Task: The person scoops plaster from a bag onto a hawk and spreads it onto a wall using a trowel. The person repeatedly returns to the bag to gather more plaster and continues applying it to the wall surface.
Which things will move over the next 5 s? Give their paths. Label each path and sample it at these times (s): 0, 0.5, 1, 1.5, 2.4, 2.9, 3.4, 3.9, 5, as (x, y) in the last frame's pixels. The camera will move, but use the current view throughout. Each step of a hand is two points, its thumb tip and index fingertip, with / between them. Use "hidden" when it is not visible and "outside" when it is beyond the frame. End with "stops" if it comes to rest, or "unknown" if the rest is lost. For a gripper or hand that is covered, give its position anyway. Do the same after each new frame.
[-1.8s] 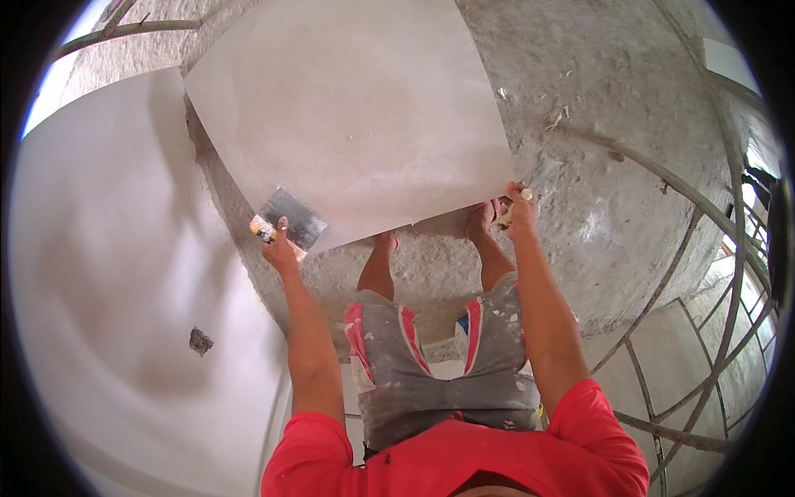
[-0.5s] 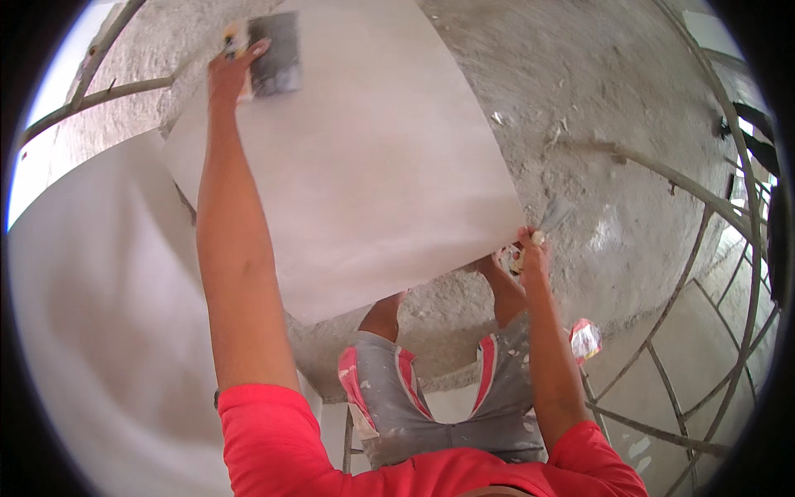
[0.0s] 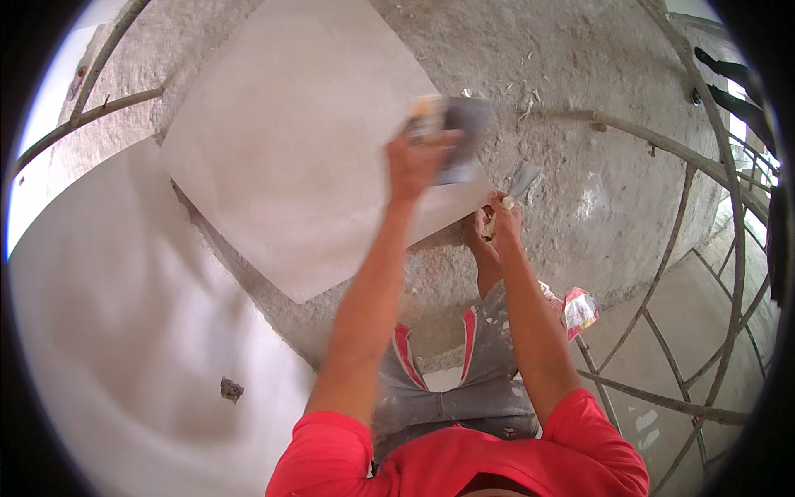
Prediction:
wide steel trowel with orange handle: (447, 137) (510, 121) (324, 261) (466, 214) (598, 307) (552, 317) (535, 333) (548, 364) (587, 389)
small putty knife with pale handle: (513, 195) (511, 199) (544, 248) (560, 268) (559, 313) (556, 340) (552, 361) (581, 361) hidden
left hand: (452, 135)/(438, 130) (514, 136)/(487, 128) (318, 258)/(313, 258) (476, 226)/(461, 213) (579, 326)/(596, 298) (528, 333)/(533, 316) (531, 361)/(526, 356) (543, 379)/(542, 372) (564, 395)/(584, 381)
right hand: (492, 194)/(492, 193) (491, 197)/(489, 192) (531, 245)/(533, 242) (554, 297)/(566, 277) (584, 305)/(598, 280) (552, 352)/(551, 346) (548, 392)/(559, 369) (569, 386)/(591, 366) (579, 386)/(586, 379)

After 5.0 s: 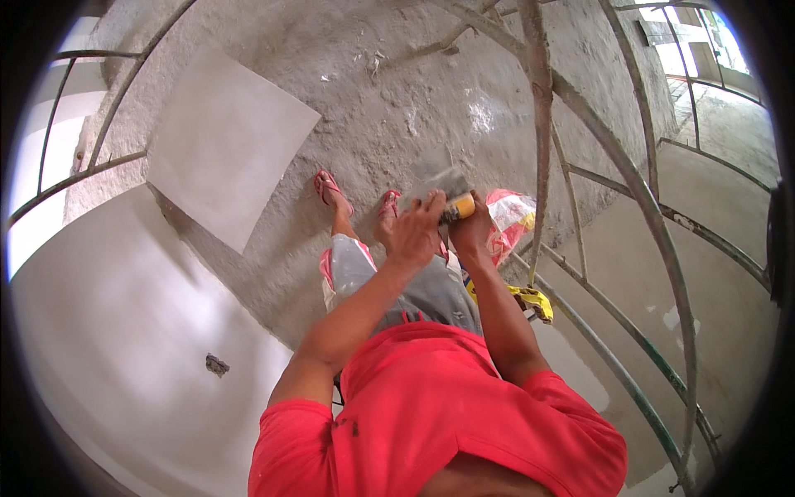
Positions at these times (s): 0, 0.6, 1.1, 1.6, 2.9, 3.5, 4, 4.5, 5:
wide steel trowel with orange handle: (450, 196) (399, 173) (418, 190) (400, 209) (437, 245) (482, 187) (408, 257) (421, 220) (461, 213)
small putty knife with pale handle: hidden (447, 191) (449, 184) (436, 195) (408, 198) (402, 199) (397, 195) (402, 192) (364, 196)
left hand: (425, 210)/(434, 186) (401, 199)/(394, 170) (417, 232)/(423, 195) (434, 257)/(416, 195) (399, 239)/(402, 214) (394, 234)/(383, 218) (402, 237)/(394, 228) (403, 240)/(397, 226) (387, 222)/(382, 219)
right hand: (448, 204)/(453, 195) (437, 205)/(429, 204) (441, 200)/(434, 189) (431, 216)/(421, 204) (452, 246)/(455, 240) (476, 204)/(479, 188) (431, 263)/(427, 234) (439, 253)/(433, 229) (464, 241)/(451, 227)

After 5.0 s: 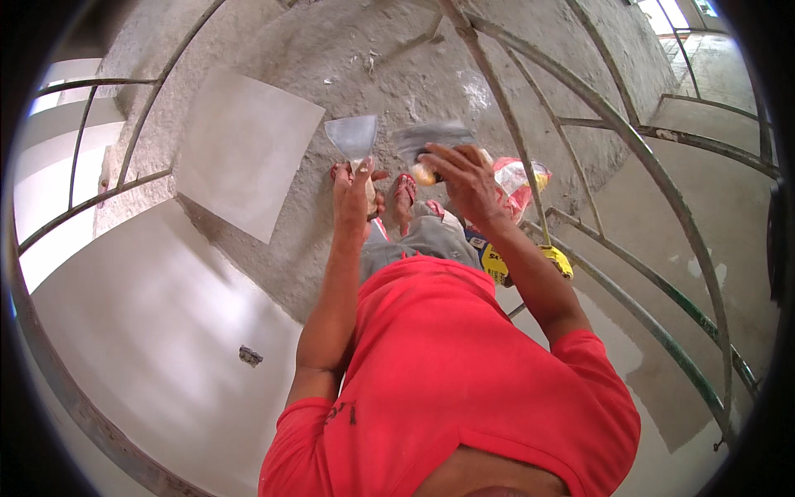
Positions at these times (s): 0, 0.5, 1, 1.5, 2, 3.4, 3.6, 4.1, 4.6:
wide steel trowel with orange handle: (436, 147) (409, 140) (452, 134) (456, 159) (438, 167) (435, 174) (411, 168) (415, 220) (309, 151)
small putty knife with pale handle: (354, 144) (349, 129) (427, 174) (381, 165) (416, 159) (411, 158) (389, 147) (437, 198) (464, 229)
left hand: (374, 161)/(373, 163) (386, 157)/(372, 151) (413, 205)/(409, 181) (383, 181)/(380, 155) (412, 192)/(411, 175) (427, 216)/(424, 178) (411, 200)/(399, 173) (411, 246)/(410, 233) (303, 170)/(299, 153)
right hand: (445, 172)/(428, 157) (452, 162)/(452, 156) (442, 151)/(443, 159) (452, 176)/(458, 175) (441, 182)/(447, 181) (429, 173)/(426, 181) (449, 162)/(429, 169) (423, 191)/(406, 199) (468, 235)/(462, 241)

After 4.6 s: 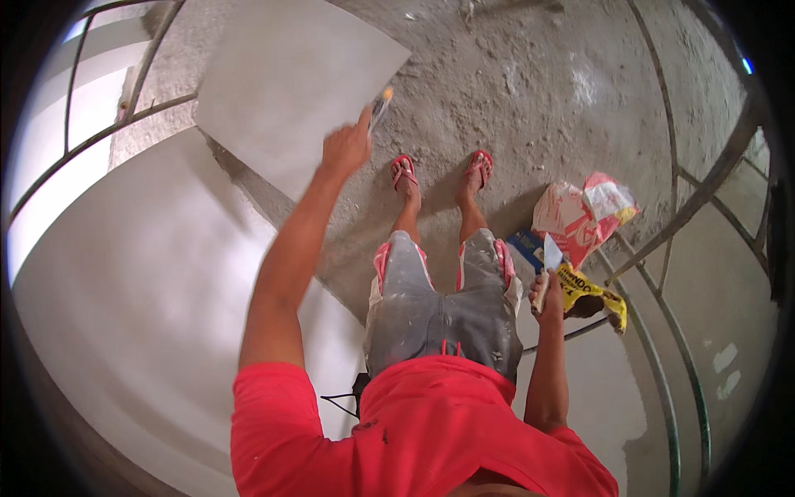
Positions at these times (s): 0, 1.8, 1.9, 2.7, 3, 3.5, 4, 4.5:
wide steel trowel with orange handle: (380, 109) (298, 240) (300, 243) (271, 193) (206, 147) (208, 166) (286, 204) (263, 199)
small putty knife with pale handle: (549, 261) (529, 293) (530, 289) (526, 258) (503, 245) (503, 264) (490, 273) (517, 271)
left hand: (367, 136)/(364, 109) (300, 243)/(294, 247) (302, 245)/(297, 249) (275, 198)/(268, 202) (210, 155)/(209, 160) (205, 167)/(202, 172) (278, 198)/(276, 200) (267, 212)/(266, 213)
right hand: (551, 270)/(542, 274) (535, 298)/(528, 306) (536, 295)/(530, 303) (536, 265)/(532, 274) (512, 252)/(509, 262) (510, 273)/(508, 281) (498, 283)/(496, 293) (524, 281)/(521, 290)

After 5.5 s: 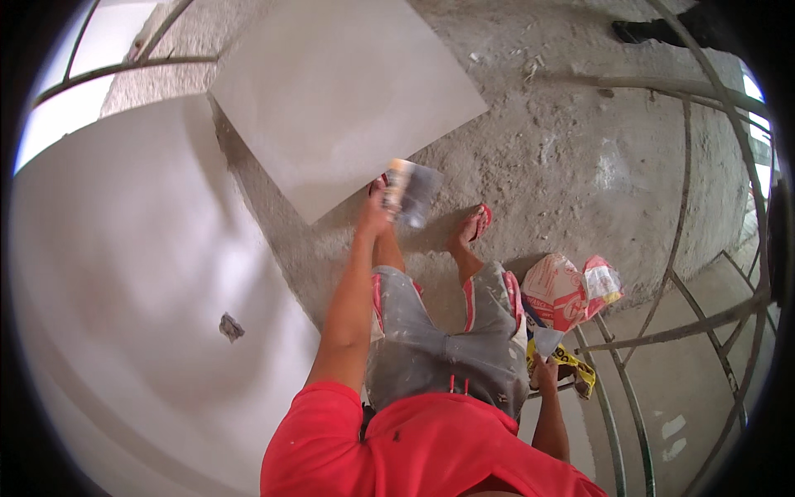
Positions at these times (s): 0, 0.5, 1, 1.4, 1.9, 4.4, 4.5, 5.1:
wide steel trowel with orange handle: (410, 193) (378, 203) (362, 155) (360, 161) (362, 150) hidden hidden hidden
small putty knife with pale handle: (545, 345) (554, 335) (439, 136) (426, 123) (438, 124) hidden hidden hidden
left hand: (396, 204)/(386, 196) (373, 226)/(366, 220) (359, 167)/(355, 164) (341, 165)/(325, 158) (349, 150)/(329, 128) unknown
right hand: (536, 354)/(535, 360) (543, 341)/(548, 337) (444, 165)/(452, 149) (438, 150)/(449, 128) (542, 313)/(539, 313) unknown

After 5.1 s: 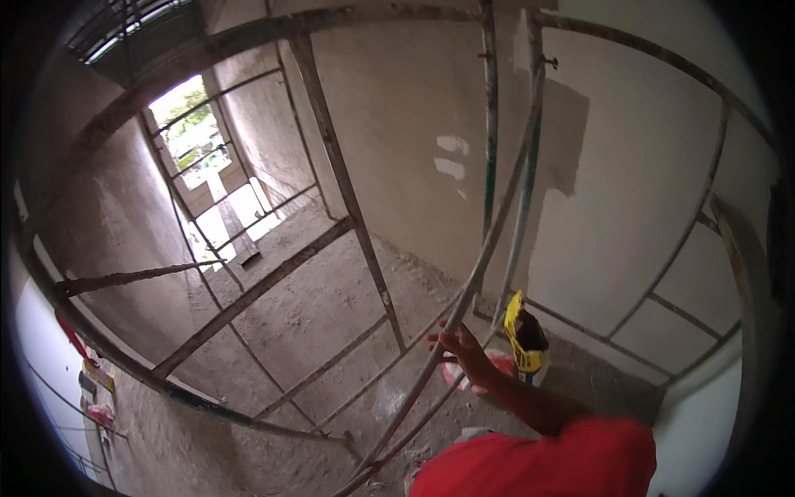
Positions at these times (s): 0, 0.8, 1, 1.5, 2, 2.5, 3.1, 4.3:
right hand: (444, 333)/(443, 336) (451, 325)/(447, 336) (448, 323)/(448, 336) (454, 314)/(447, 318) (462, 320)/(447, 322) (492, 430)/(497, 436) (501, 423)/(502, 427) (485, 407)/(485, 406)

